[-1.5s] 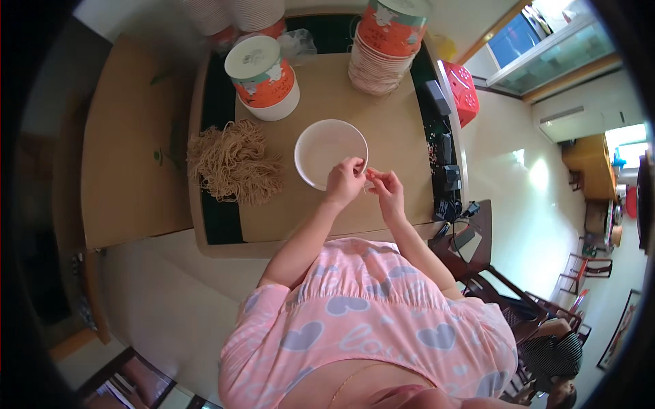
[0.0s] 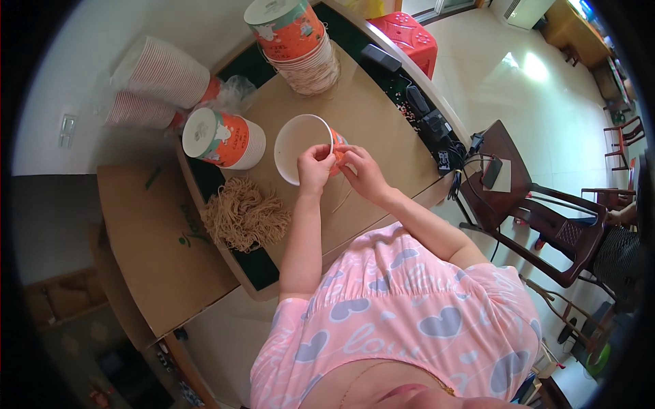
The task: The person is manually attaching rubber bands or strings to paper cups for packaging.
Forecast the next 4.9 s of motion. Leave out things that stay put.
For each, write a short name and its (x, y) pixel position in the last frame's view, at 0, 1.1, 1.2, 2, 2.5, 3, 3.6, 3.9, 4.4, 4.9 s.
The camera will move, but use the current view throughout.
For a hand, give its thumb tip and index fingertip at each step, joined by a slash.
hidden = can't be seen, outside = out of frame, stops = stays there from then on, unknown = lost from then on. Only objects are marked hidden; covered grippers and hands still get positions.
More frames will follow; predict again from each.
orange paper tub with white interior: (308, 149) (310, 147) (310, 147) (306, 150) (305, 154) (311, 160) (311, 160) (311, 160) (311, 160) (304, 163)
single tan twine string: (343, 188) (351, 183) (351, 183) (348, 186) (355, 179) (350, 185) (351, 184) (352, 182) (354, 182) (352, 187)
left hand: (332, 154)/(332, 147) (336, 152)/(337, 145) (336, 152)/(337, 145) (335, 155)/(335, 148) (335, 159)/(334, 152) (341, 158)/(339, 174) (344, 163)/(345, 172) (343, 161)/(346, 173) (347, 165)/(345, 168) (327, 166)/(322, 149)
right hand: (343, 166)/(343, 164) (349, 153)/(347, 148) (347, 153)/(346, 148) (343, 153)/(343, 149) (356, 147)/(358, 141) (350, 171)/(356, 164) (351, 169)/(350, 168) (351, 167)/(351, 166) (353, 166)/(352, 165) (339, 152)/(342, 150)

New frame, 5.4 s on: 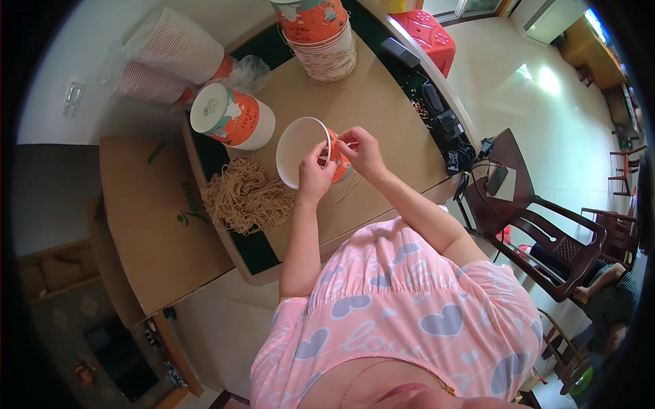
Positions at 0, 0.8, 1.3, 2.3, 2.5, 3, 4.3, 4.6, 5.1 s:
orange paper tub with white interior: (311, 153) (314, 157) (322, 157) (328, 157) (329, 155) (326, 156) (316, 152) (317, 152) (315, 162)
single tan twine string: (354, 182) (353, 180) (357, 171) (348, 168) (350, 168) (350, 165) (349, 167) (350, 169) (350, 184)
left hand: (333, 160)/(332, 143) (341, 157)/(343, 148) (346, 154)/(348, 154) (357, 150)/(358, 148) (357, 151)/(357, 150) (353, 150)/(350, 154) (351, 163)/(351, 164) (350, 160)/(347, 160) (345, 147)/(350, 155)
right hand: (338, 143)/(341, 140) (348, 152)/(349, 148) (358, 168)/(358, 162) (348, 147)/(344, 146) (350, 146)/(350, 145) (353, 148)/(352, 148) (350, 148)/(346, 145) (353, 146)/(354, 144) (353, 153)/(354, 152)

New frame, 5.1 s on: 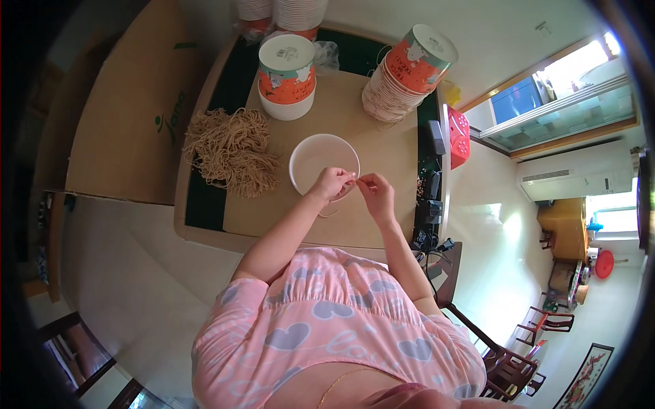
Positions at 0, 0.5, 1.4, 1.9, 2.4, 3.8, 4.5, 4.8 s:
orange paper tub with white interior: (324, 168) (321, 168) (320, 168) (327, 175) (329, 177) (333, 184) stops
left hand: (354, 174)/(352, 182) (350, 174)/(351, 178) (343, 178)/(342, 178) (337, 192)/(336, 190) stops
right hand: (358, 183)/(360, 183) (359, 183)/(356, 177) (351, 181)/(353, 176) (349, 197)/(350, 191) stops

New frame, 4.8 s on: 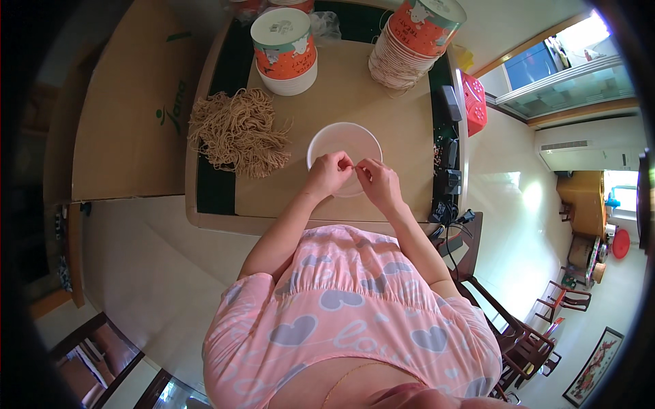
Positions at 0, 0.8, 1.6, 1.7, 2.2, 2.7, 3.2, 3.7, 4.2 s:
single tan twine string: (353, 170) (353, 168) (369, 178) (372, 182) (333, 149) (331, 166) (343, 161) (338, 149) (335, 178)
left hand: (350, 167)/(348, 166) (348, 165)/(345, 164) (365, 179)/(362, 179) (368, 182)/(365, 183) (315, 138)/(311, 137) (313, 176)/(309, 179) (334, 183)/(337, 184) (328, 160)/(335, 160) (329, 175)/(335, 173)
right hand: (359, 171)/(360, 169) (360, 171)/(360, 170) (372, 182)/(374, 179) (374, 184)/(376, 180) (387, 172)/(386, 155) (411, 160)/(424, 147) (416, 161)/(424, 145) (346, 198)/(341, 191) (341, 199)/(339, 186)

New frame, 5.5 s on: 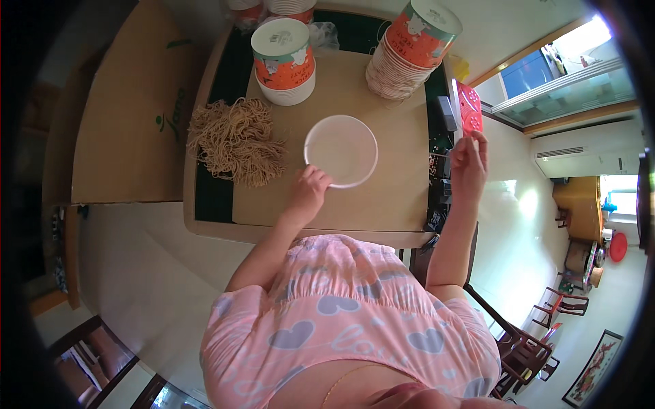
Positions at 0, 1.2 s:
orange paper tub with white interior: (341, 151) (326, 146)
left hand: (325, 183)/(328, 183) (363, 155)/(357, 158)
right hand: (469, 140)/(471, 134) (382, 166)/(381, 164)

